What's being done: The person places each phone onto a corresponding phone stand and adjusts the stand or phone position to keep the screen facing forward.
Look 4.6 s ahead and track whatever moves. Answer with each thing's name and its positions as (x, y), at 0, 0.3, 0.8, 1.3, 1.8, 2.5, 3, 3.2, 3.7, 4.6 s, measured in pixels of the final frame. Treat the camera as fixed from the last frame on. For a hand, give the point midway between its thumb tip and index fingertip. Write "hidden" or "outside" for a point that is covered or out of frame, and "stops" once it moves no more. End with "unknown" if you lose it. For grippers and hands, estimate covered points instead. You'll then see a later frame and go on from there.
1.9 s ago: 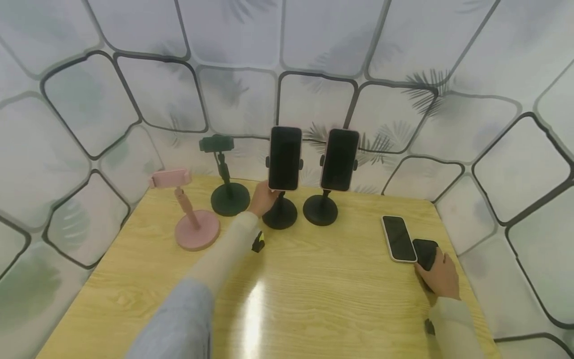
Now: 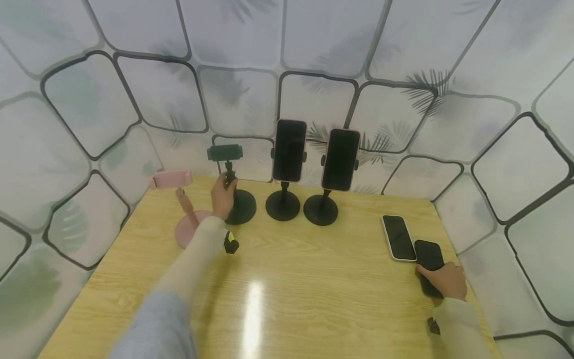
dark green phone stand: (232, 184) (241, 197) (263, 216) (283, 231) (298, 237) (307, 238) (309, 238) (308, 238) (305, 245) (302, 251)
black phone: (430, 263) (429, 267) (432, 268) (432, 268) (432, 268) (430, 252) (386, 226) (365, 217) (328, 209) (319, 206)
left hand: (235, 175) (244, 187) (268, 206) (289, 221) (305, 229) (314, 231) (316, 232) (316, 230) (314, 230) (307, 233)
right hand: (431, 269) (430, 271) (432, 270) (431, 270) (431, 273) (426, 257) (380, 226) (359, 217) (324, 211) (316, 209)

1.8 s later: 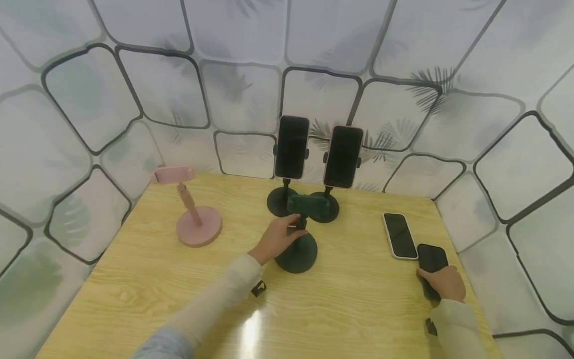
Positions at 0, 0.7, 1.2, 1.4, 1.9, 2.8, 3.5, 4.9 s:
dark green phone stand: (300, 234) (310, 235) (311, 236) (310, 236) (308, 242) (305, 249) (305, 245) (309, 245)
black phone: (433, 266) (432, 251) (389, 225) (370, 216) (333, 208) (324, 207) stops
left hand: (306, 227) (315, 228) (318, 229) (318, 228) (316, 228) (309, 231) (306, 210) (301, 216)
right hand: (432, 271) (426, 256) (383, 225) (362, 215) (326, 209) (319, 207) stops

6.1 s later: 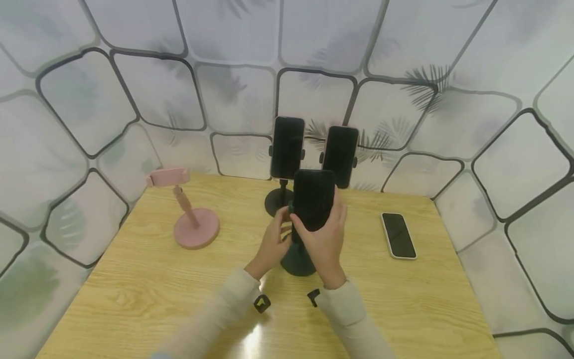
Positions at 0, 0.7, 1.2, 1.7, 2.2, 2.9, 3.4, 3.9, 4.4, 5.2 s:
dark green phone stand: (297, 246) (305, 255) (270, 245) (242, 216) (242, 193) (243, 187) stops
black phone: (313, 204) (310, 209) (265, 200) (228, 170) (230, 147) (232, 142) stops
pink phone stand: (187, 207) (187, 207) (187, 207) (187, 207) (187, 207) (187, 207) (187, 207) (188, 209) (217, 233) (291, 242)
phone in white case: (399, 235) (399, 235) (399, 235) (399, 235) (393, 227) (394, 227) (394, 228) (393, 228) (393, 229) (370, 212)
left hand: (294, 220) (304, 229) (267, 224) (238, 201) (241, 177) (234, 180) (183, 193) (191, 195) (222, 219) (299, 232)
right hand: (312, 200) (336, 209) (390, 216) (401, 229) (397, 231) (395, 233) (395, 234) (395, 234) (396, 230) (374, 212)

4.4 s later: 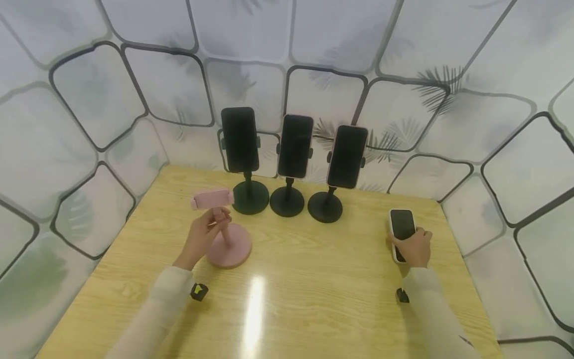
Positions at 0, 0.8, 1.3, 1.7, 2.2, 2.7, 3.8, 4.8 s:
pink phone stand: (223, 229) (296, 241) (317, 241) (314, 250) (312, 257) (311, 260) (312, 258) hidden
phone in white case: (403, 231) (387, 215) (358, 216) (342, 214) (335, 211) (332, 211) (335, 215) hidden
left hand: (228, 216) (304, 232) (328, 226) (326, 225) (325, 227) (316, 223) (309, 223) unknown
right hand: (402, 232) (382, 214) (347, 215) (335, 211) (329, 209) stops

